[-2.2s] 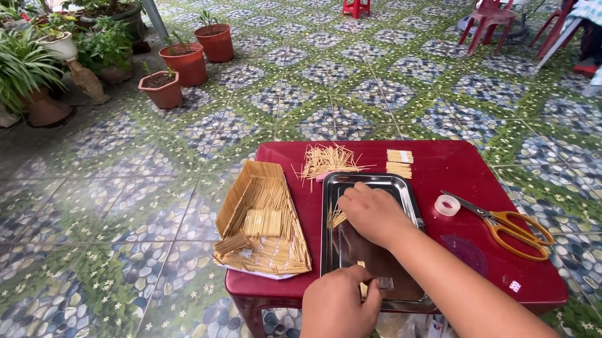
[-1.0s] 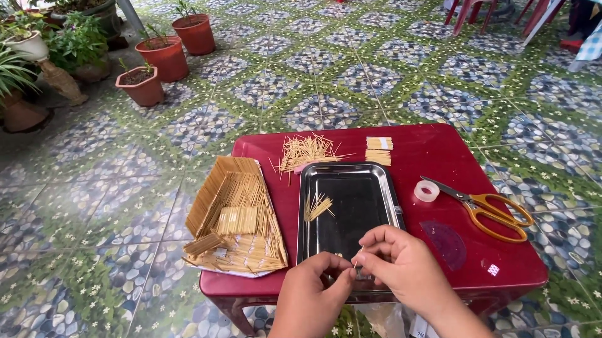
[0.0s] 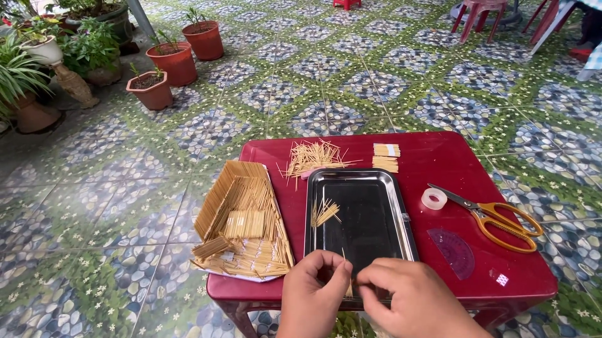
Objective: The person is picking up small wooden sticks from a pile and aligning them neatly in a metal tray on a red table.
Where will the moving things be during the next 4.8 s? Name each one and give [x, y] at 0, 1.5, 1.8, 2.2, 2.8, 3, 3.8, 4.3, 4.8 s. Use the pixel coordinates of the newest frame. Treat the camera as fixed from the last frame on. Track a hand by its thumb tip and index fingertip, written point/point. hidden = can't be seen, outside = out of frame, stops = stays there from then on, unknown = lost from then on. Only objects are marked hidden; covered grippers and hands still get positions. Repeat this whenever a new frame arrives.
thin wooden toothpick: [346, 264] [354, 266] [346, 263] [356, 268] [360, 268] stops
left hand: [348, 266]/[348, 273] [350, 274]/[349, 276] [347, 269]/[347, 277] [354, 282]/[352, 279] stops
right hand: [364, 288]/[361, 291] [374, 279]/[352, 249] [369, 291]/[374, 305] [362, 280]/[351, 251] [368, 272]/[364, 262] stops

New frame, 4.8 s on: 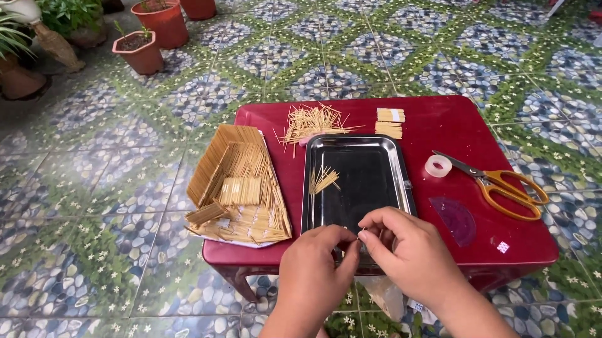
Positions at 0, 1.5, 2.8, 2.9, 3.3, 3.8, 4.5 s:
left hand: [356, 246]/[355, 244] [332, 252]/[336, 245] [343, 271]/[342, 268] [343, 272]/[346, 267] [345, 272]/[346, 268] [347, 272]/[349, 265] [342, 276]/[347, 269]
right hand: [365, 235]/[362, 231] [355, 236]/[355, 230] [355, 241]/[351, 234] [354, 240]/[350, 236] [354, 239]/[346, 232] [358, 238]/[348, 233] [362, 240]/[353, 247]

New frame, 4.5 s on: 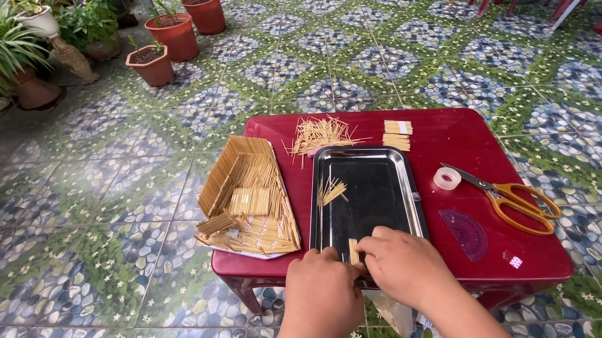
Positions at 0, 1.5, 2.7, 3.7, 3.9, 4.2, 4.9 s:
right hand: [371, 252]/[362, 259] [370, 268]/[371, 280] [374, 250]/[356, 251] [372, 252]/[356, 246] [371, 257]/[365, 258] [370, 256]/[367, 260] [370, 257]/[360, 258]

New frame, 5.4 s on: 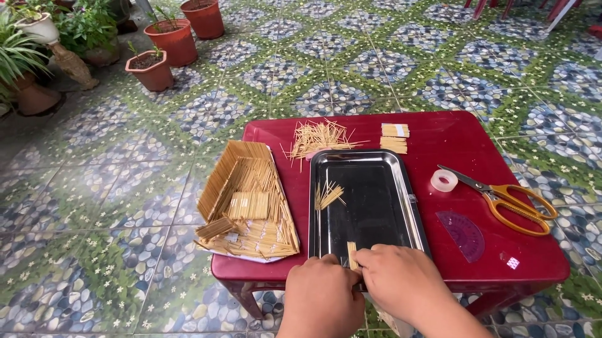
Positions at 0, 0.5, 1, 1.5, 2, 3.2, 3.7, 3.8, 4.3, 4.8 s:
thin wooden toothpick: hidden hidden hidden hidden hidden hidden [353, 221] [355, 237] hidden hidden
left hand: [351, 295]/[354, 292] [353, 293]/[350, 290] [351, 292]/[357, 288] [351, 291]/[359, 284] [353, 291]/[359, 285] [354, 274]/[354, 274] [348, 245]/[349, 241] [358, 245]/[359, 246] [362, 245]/[362, 251] [364, 247]/[362, 252]
right hand: [367, 265]/[369, 276] [371, 271]/[372, 284] [371, 258]/[362, 268] [368, 257]/[360, 260] [369, 253]/[357, 250] [348, 203]/[348, 205] [372, 238]/[375, 246] [372, 255]/[379, 265] [369, 256]/[362, 253] [369, 257]/[372, 267]

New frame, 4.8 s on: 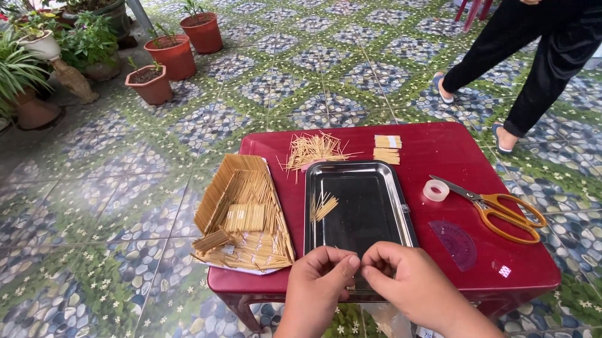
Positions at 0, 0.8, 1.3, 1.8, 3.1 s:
left hand: [357, 259]/[356, 264] [351, 259]/[352, 267] [347, 257]/[350, 263] [349, 261]/[350, 266] [345, 261]/[346, 272]
right hand: [362, 270]/[365, 279] [370, 270]/[346, 238] [373, 273]/[357, 244] [372, 276]/[346, 235] [372, 278]/[337, 250]

